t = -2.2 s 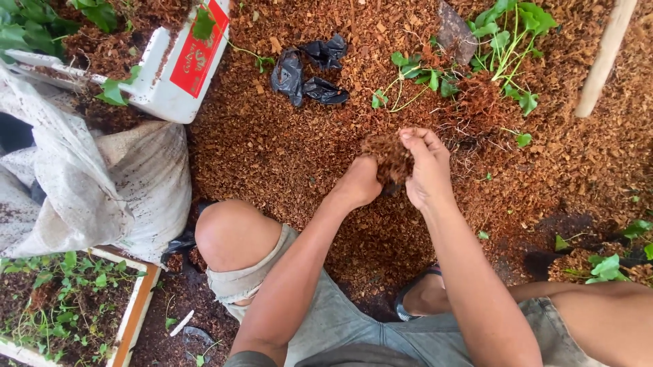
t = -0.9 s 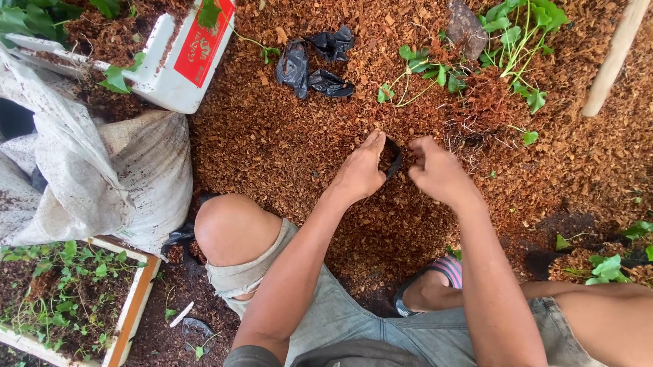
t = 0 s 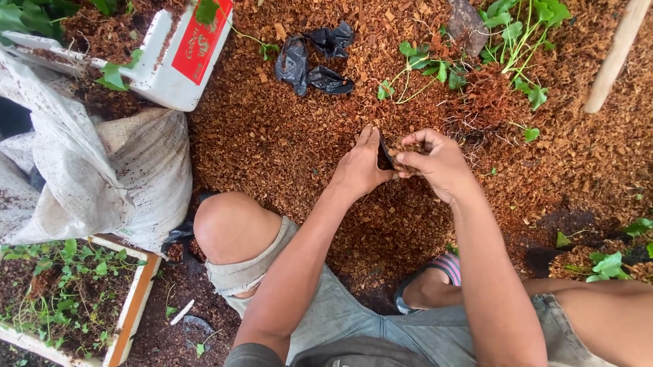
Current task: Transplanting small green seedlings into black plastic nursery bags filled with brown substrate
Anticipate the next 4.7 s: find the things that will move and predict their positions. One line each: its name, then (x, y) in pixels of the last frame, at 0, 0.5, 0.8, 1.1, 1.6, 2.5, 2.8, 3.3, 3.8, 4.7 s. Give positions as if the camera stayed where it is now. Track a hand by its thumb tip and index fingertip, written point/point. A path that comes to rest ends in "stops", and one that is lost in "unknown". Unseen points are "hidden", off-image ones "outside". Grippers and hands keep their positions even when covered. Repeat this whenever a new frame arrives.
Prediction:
black plastic nursery bag: (386, 156) (385, 157) (385, 156) (385, 155) (385, 158) (389, 167) (388, 168) (380, 164) (376, 173) (380, 164)
left hand: (392, 176)/(373, 131) (372, 168)/(373, 132) (372, 168)/(375, 119) (373, 170)/(377, 120) (372, 159)/(375, 140) (378, 154)/(371, 157) (374, 153)/(372, 153) (368, 151)/(365, 143) (368, 152)/(363, 152) (369, 156)/(366, 140)
right hand: (402, 158)/(403, 145) (399, 149)/(390, 139) (397, 157)/(394, 142) (391, 175)/(396, 148) (389, 171)/(394, 149) (405, 163)/(399, 141) (411, 164)/(407, 150) (390, 185)/(396, 165) (392, 172)/(387, 149) (383, 182)/(381, 171)

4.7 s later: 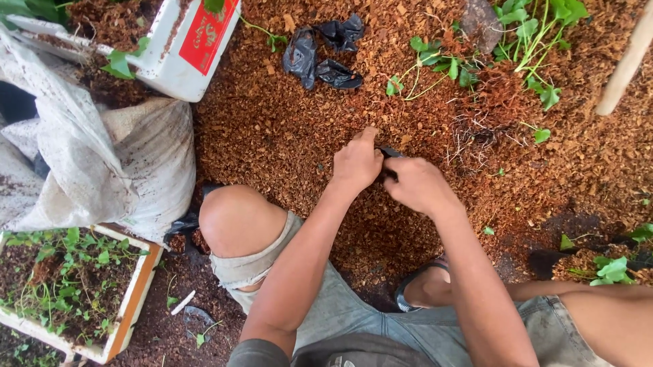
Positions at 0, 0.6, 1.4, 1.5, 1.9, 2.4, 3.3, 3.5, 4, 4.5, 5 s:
small two-leaf green seedling: (421, 79) (421, 79) (421, 79) (421, 79) (421, 79) (421, 79) (421, 79) (421, 79) (424, 76) (431, 114) (407, 133)
left hand: (376, 154)/(373, 138) (377, 163)/(375, 150) (375, 159)/(378, 140) (376, 158)/(381, 143) (375, 155)/(372, 157) (379, 154)/(380, 153) (375, 148)/(372, 144) (380, 151)/(374, 143) (382, 146)/(373, 140) (387, 137)/(384, 129) (389, 146)/(396, 131)
right hand: (391, 182)/(389, 170) (403, 159)/(399, 137) (392, 186)/(382, 180) (391, 189)/(382, 186) (385, 193)/(379, 170) (388, 192)/(382, 188) (391, 165)/(385, 157) (415, 122)/(410, 112) (421, 90)/(418, 81) (431, 124)/(447, 99) (408, 148)/(419, 89)

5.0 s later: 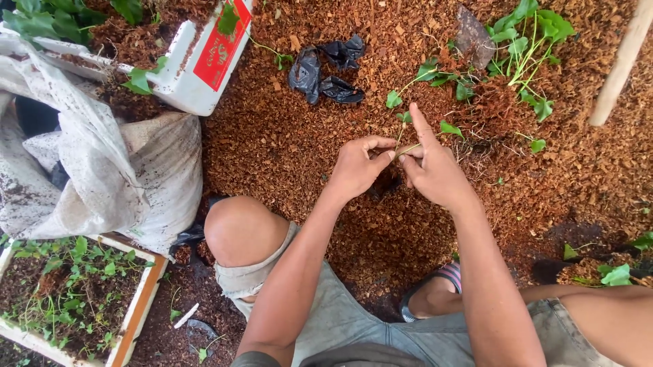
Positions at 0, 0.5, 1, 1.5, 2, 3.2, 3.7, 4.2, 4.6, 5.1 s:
small two-leaf green seedling: (405, 145) (406, 144) (402, 144) (390, 143) (393, 144) (389, 151) (391, 157) (388, 155) (391, 157) (391, 160)
left hand: (389, 157)/(395, 143) (393, 157)/(393, 132) (393, 163)/(396, 154) (380, 158)/(382, 157) (381, 160)/(386, 157) (388, 163)/(389, 155) (386, 164)/(392, 159) (383, 162)/(390, 155) (394, 168)/(398, 161) (388, 168)/(391, 168)
right hand: (407, 159)/(415, 103) (405, 158)/(420, 104) (401, 169)/(413, 111) (424, 157)/(435, 115) (391, 179)/(392, 163) (386, 174)/(389, 168) (396, 187)/(398, 187) (391, 187)/(391, 180) (398, 182)/(395, 171) (389, 179)/(389, 171)

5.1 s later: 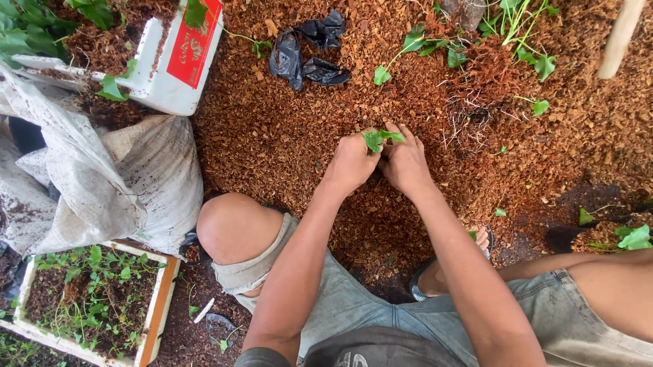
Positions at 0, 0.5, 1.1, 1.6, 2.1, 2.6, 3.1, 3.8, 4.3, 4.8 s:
black plastic nursery bag: (379, 168) (387, 166) (385, 164) (380, 161) (377, 161) (378, 163) (380, 165) (384, 158) (373, 159) (365, 161)
small two-leaf green seedling: (381, 141) (388, 143) (383, 142) (374, 137) (371, 136) (375, 138) (382, 152) (385, 158) (402, 183) (405, 186)
left hand: (378, 150)/(381, 149) (383, 152)/(384, 150) (380, 150)/(380, 150) (373, 146)/(377, 144) (370, 144)/(373, 146) (372, 149)/(373, 150) (375, 161)/(378, 164) (371, 166)/(380, 163) (381, 176)/(387, 174) (382, 176)/(389, 173)
right hand: (382, 162)/(382, 153) (364, 170)/(366, 173) (435, 160)/(445, 145) (407, 200)/(409, 183) (386, 167)/(383, 142) (392, 183)/(388, 172) (384, 164)/(388, 140) (406, 168)/(406, 143) (407, 171)/(402, 161) (359, 130)/(360, 133)

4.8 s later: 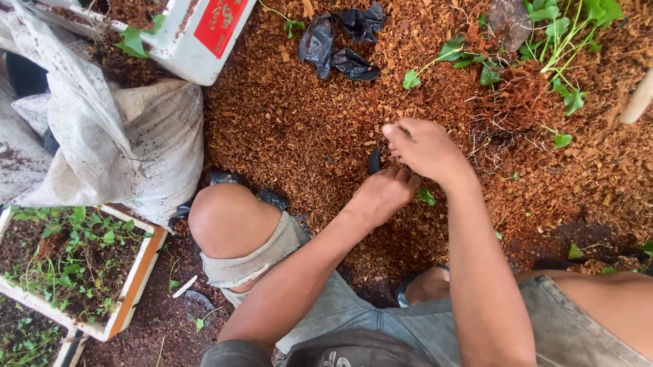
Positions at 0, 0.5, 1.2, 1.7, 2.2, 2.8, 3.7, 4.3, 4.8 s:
black plastic nursery bag: (386, 163) (402, 167) (406, 168) (403, 171) (406, 165) (403, 170) (404, 168) (398, 170) (398, 169)
small two-leaf green seedling: (423, 194) (411, 151) (403, 141) (412, 154) (400, 148) (399, 164) (403, 180) (396, 179) (394, 185)
left hand: (401, 181)/(409, 178) (397, 162)/(405, 160) (398, 152)/(402, 153) (400, 162)/(406, 163) (399, 163)/(400, 152) (399, 161)/(399, 150) (400, 167)/(398, 165) (384, 170)/(393, 157) (383, 172)/(393, 153)
right hand: (392, 132)/(389, 135) (443, 147)/(436, 142) (416, 170)/(416, 158) (403, 173)/(405, 164) (428, 152)/(418, 139) (421, 155)/(421, 161) (408, 171)/(403, 161) (398, 179)/(404, 173) (412, 170)/(405, 162)

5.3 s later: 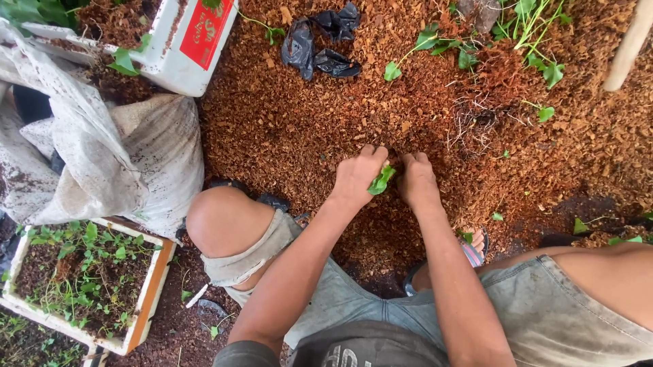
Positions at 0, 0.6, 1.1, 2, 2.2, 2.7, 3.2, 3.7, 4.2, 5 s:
black plastic nursery bag: (394, 167) (376, 161) (382, 161) (381, 164) (382, 164) (387, 163) (382, 162) (386, 161) (387, 167) (383, 167)
small two-leaf green seedling: (383, 179) (385, 201) (377, 177) (370, 148) (372, 148) (383, 160) (380, 175) (364, 161) (372, 146) (374, 151)
left hand: (384, 165)/(381, 163) (370, 179)/(379, 175) (368, 165)/(376, 156) (368, 148)/(365, 154) (370, 149)/(366, 156) (374, 158)/(380, 160) (377, 170)/(361, 138) (383, 158)/(377, 137) (381, 164)/(375, 151) (373, 174)/(375, 159)
right hand: (403, 178)/(402, 162) (399, 162)/(382, 143) (390, 139)/(381, 138) (406, 195)/(405, 184) (400, 175)/(399, 162) (390, 165)/(389, 152) (403, 153)/(394, 143) (411, 142)/(400, 149) (394, 185)/(401, 160) (403, 164)/(405, 152)

